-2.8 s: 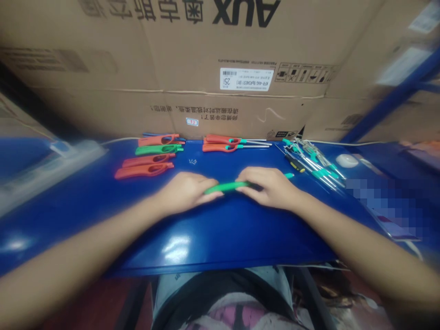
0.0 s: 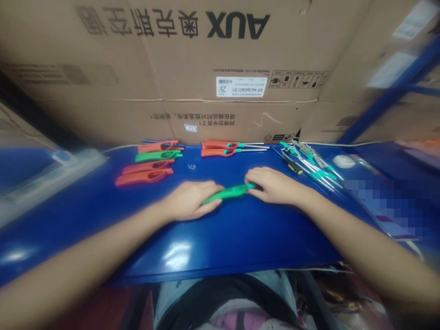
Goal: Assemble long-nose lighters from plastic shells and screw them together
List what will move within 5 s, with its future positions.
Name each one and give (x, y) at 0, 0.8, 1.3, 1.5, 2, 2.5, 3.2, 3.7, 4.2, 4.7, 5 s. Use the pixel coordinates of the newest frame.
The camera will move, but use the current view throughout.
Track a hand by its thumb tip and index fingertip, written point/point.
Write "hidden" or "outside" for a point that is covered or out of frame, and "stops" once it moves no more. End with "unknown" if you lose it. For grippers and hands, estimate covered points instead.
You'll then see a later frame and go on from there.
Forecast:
green long-nose lighter: (235, 192) (237, 195) (236, 200) (234, 201) (247, 202) stops
black and yellow screwdriver: (293, 165) (297, 152) (207, 160) (206, 161) (255, 152) (251, 168) (251, 170) (248, 177) (253, 183) stops
tiny metal screw: hidden hidden hidden hidden (218, 176) (221, 194) (224, 206) (225, 210) (226, 215) stops
left hand: (220, 202)/(225, 192) (214, 206)/(221, 195) (224, 209)/(229, 196) (222, 211)/(229, 197) (230, 214)/(236, 197) (225, 201)/(226, 195) (228, 210)/(227, 211) (230, 216)/(228, 219) (227, 221)/(228, 222) stops
right hand: (247, 191)/(250, 190) (290, 157)/(292, 156) (213, 163)/(206, 159) (209, 162)/(203, 160) (266, 134)/(258, 144) (261, 146)/(253, 160) (259, 148)/(254, 161) (256, 162)/(250, 168) (259, 174)/(251, 177) (259, 178)/(251, 178) (257, 181)/(249, 180)

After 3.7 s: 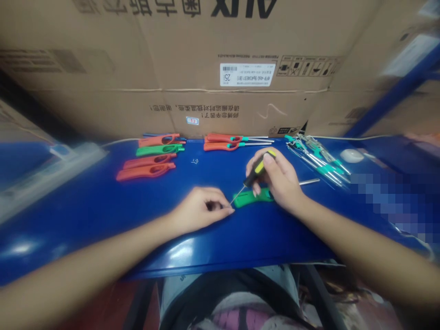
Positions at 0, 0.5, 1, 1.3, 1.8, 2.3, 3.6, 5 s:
black and yellow screwdriver: (256, 171) (262, 177) (261, 178) (261, 180) (258, 184) (268, 180) (266, 178) (260, 170)
left hand: (235, 212)/(232, 214) (231, 216)/(233, 217) (232, 217)/(232, 218) (231, 219)/(233, 218) (232, 219)/(234, 219) (233, 209)/(233, 209) (234, 221)/(238, 213) (239, 205)/(239, 205)
right hand: (264, 155)/(257, 162) (269, 167)/(259, 170) (269, 172)/(259, 172) (266, 175)/(257, 174) (262, 181)/(254, 179) (276, 175)/(265, 173) (275, 166)/(265, 169) (247, 188)/(246, 145)

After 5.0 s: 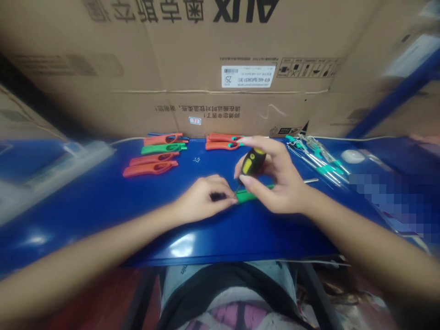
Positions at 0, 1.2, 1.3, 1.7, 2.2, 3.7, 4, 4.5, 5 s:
black and yellow screwdriver: (251, 165) (254, 163) (254, 163) (253, 164) (257, 163) (256, 163) (254, 161) (258, 169) (260, 182)
left hand: (237, 202)/(238, 202) (239, 207)/(244, 193) stops
right hand: (243, 184)/(242, 143) (246, 182)/(251, 147) (246, 183)/(251, 148) (245, 181)/(249, 148) (241, 178)/(251, 144) (251, 167)/(247, 144) (263, 155)/(249, 138) (255, 169)/(246, 150) (251, 185)/(245, 165)

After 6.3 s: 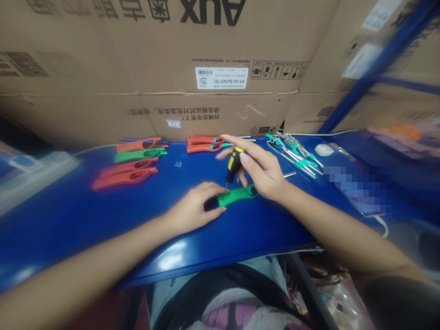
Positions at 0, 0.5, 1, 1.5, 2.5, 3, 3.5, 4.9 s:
black and yellow screwdriver: (234, 164) (228, 167) (234, 163) (237, 172) (231, 166) (239, 172) (230, 170) (233, 170)
right hand: (241, 157)/(222, 144) (232, 166)/(218, 144) (230, 161)/(224, 146) (226, 173)/(223, 158) (228, 167)/(220, 150) (231, 172)/(226, 159) (234, 167)/(220, 152) (226, 179)/(215, 165)

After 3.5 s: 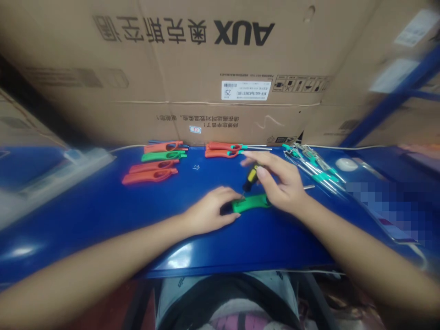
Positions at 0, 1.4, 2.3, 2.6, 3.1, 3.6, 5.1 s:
green long-nose lighter: (255, 202) (254, 202) (255, 202) (253, 203) (249, 202) (250, 195) (224, 150)
black and yellow screwdriver: (252, 177) (255, 177) (258, 182) (252, 177) (254, 177) (265, 160) hidden
left hand: (240, 215)/(246, 201) (241, 215)/(244, 202) (244, 215)/(247, 204) (244, 216)/(247, 204) (239, 215)/(244, 201) (239, 206)/(240, 191) (216, 153)/(215, 148)
right hand: (255, 174)/(243, 159) (247, 185)/(238, 171) (245, 185)/(243, 180) (252, 177)/(239, 159) (247, 181)/(241, 167) (260, 158)/(261, 149) (292, 177)/(284, 172)

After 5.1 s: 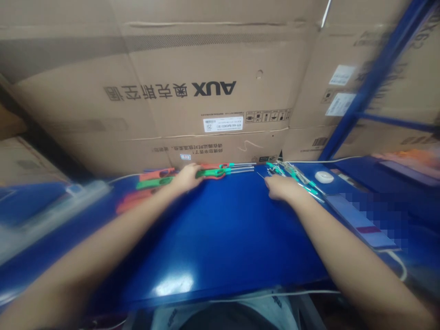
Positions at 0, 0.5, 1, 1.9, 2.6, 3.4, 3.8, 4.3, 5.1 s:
orange plastic lighter shell: (157, 174) (157, 174) (157, 174) (157, 174) (157, 174) (159, 173) (158, 172) (155, 164) hidden
left hand: (205, 176)/(205, 172) (202, 185)/(204, 175) (202, 174)/(207, 172) (207, 176)/(207, 171) (207, 175)/(204, 170) (168, 175)/(164, 172) (170, 174)/(168, 178) (165, 167)/(164, 168) (174, 180)/(171, 181)
right hand: (275, 194)/(268, 189) (276, 192)/(271, 184) (264, 189)/(264, 181) (258, 190)/(259, 181) (258, 189)/(259, 182) stops

